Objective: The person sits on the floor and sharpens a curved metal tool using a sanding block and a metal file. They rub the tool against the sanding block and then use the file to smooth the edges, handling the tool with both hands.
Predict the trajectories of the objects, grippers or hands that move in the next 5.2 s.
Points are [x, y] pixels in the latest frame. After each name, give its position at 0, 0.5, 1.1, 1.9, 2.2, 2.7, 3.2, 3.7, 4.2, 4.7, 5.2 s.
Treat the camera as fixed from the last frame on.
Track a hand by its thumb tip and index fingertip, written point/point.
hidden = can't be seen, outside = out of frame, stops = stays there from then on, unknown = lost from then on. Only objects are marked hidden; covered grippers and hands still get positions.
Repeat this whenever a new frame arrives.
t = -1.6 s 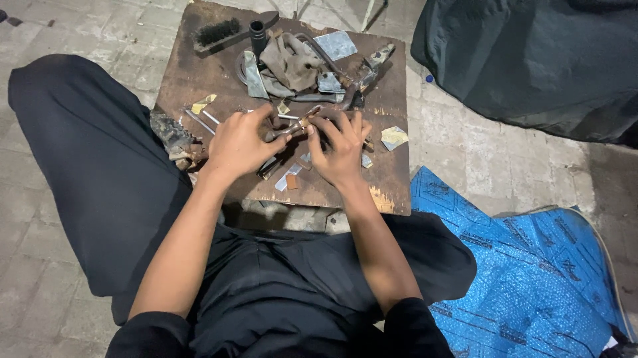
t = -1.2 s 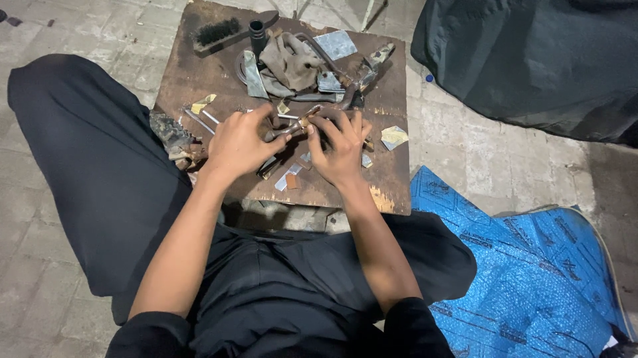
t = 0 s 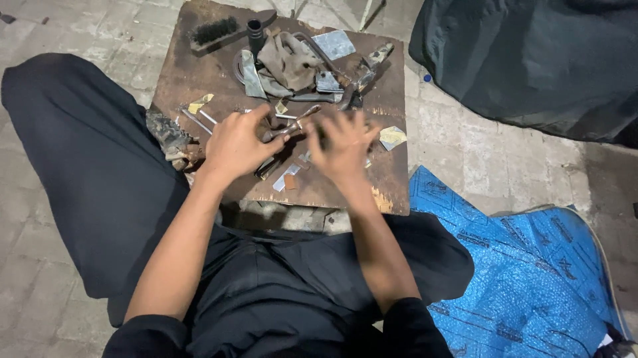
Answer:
small sanding piece: hidden hidden hidden hidden [323, 114] [295, 126] hidden hidden hidden hidden hidden
left hand: [280, 143]/[267, 121] [279, 142]/[268, 125] [279, 142]/[266, 125] [279, 144]/[266, 124] [279, 143]/[266, 122] [268, 160]/[255, 125] [269, 160]/[255, 128] [270, 158]/[256, 129] [269, 157]/[255, 127] [269, 157]/[255, 134] [270, 157]/[258, 128]
right hand: [312, 127]/[312, 121] [319, 116]/[320, 115] [318, 123]/[315, 117] [320, 123]/[320, 117] [328, 116]/[328, 113] [297, 135]/[295, 130] [325, 111]/[329, 120] [302, 125]/[307, 132] [309, 124]/[311, 126] [314, 120]/[315, 123] [293, 134]/[294, 133]

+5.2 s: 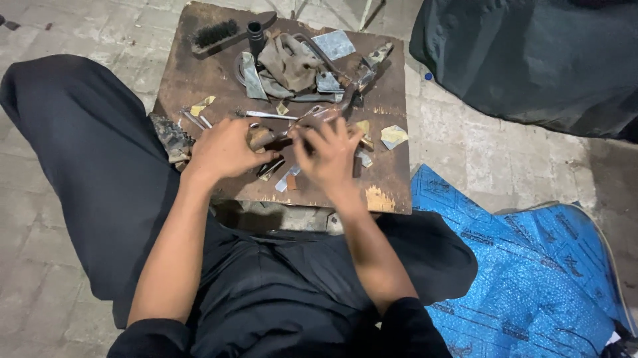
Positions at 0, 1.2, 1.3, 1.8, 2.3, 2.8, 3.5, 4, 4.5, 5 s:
gray-handled paintbrush: hidden hidden hidden hidden [369, 127] [364, 124] [377, 120] [389, 118] [410, 91] [348, 116]
folded yellow sandpaper scrap: [362, 128] [362, 128] [362, 128] [355, 132] [360, 147] stops
left hand: [272, 158]/[260, 129] [271, 159]/[258, 127] [271, 158]/[258, 126] [270, 161]/[258, 131] [269, 158]/[255, 130] [270, 159]/[256, 127] [271, 159]/[256, 127] [269, 157]/[251, 140] [270, 158]/[253, 135] [269, 157]/[256, 128]
right hand: [295, 135]/[296, 134] [372, 120]/[372, 120] [368, 120]/[371, 116] [362, 111]/[368, 108] [395, 111]/[392, 120] [359, 115]/[379, 107] [375, 131]/[377, 115] [397, 136]/[403, 116] [402, 111]/[405, 97] [324, 117]/[330, 114]

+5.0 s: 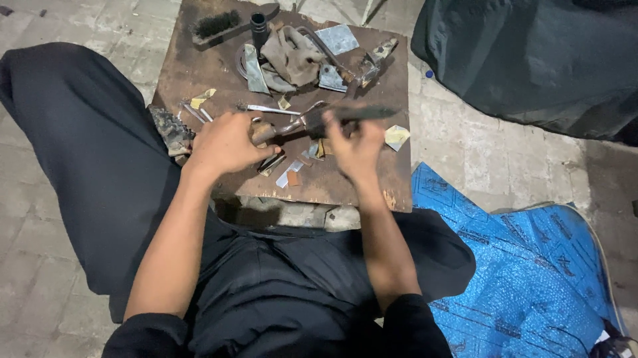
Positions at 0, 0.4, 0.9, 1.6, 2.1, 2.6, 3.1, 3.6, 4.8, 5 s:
gray-handled paintbrush: [351, 114] [359, 125] [354, 129] [362, 123] [340, 158] [342, 156] [361, 156] [348, 154] [329, 153] [326, 155]
right hand: [327, 114]/[333, 112] [328, 111]/[335, 110] [325, 119]/[331, 116] [341, 116]/[347, 128] [318, 139]/[318, 133] [327, 133]/[323, 129] [347, 135]/[343, 130] [327, 125]/[328, 120] [326, 130]/[323, 113] [328, 130]/[317, 114]

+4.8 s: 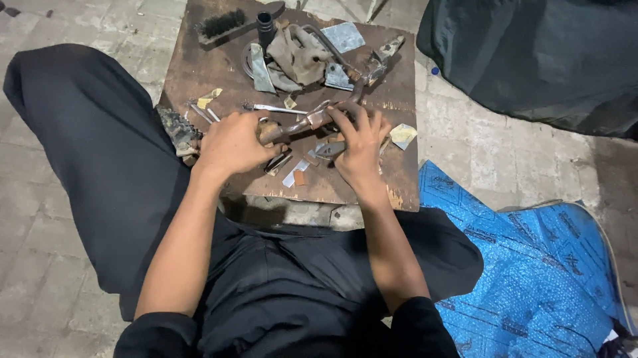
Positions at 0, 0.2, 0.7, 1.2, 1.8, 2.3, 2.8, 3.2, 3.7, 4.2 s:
gray-handled paintbrush: [332, 149] [330, 152] [345, 159] [386, 143] [365, 148] [350, 158] [349, 148] [378, 147] [345, 152] [344, 154]
right hand: [329, 126]/[326, 110] [331, 127]/[320, 111] [335, 128]/[322, 123] [399, 130]/[366, 117] [357, 120]/[347, 149] [334, 135]/[317, 139] [326, 128]/[320, 127] [373, 115]/[364, 108] [324, 126]/[340, 105] [323, 124]/[336, 110]

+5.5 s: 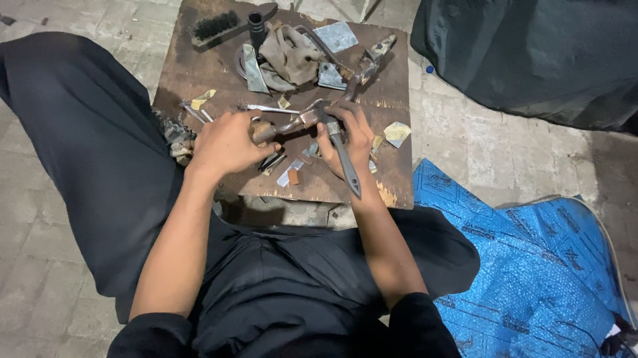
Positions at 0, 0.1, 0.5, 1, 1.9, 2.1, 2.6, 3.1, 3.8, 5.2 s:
right hand: [319, 120]/[325, 110] [318, 121]/[325, 110] [315, 124]/[319, 113] [314, 125]/[317, 112] [306, 131]/[311, 117] [311, 128]/[316, 116] [322, 124]/[326, 111] [331, 122]/[333, 111] stops

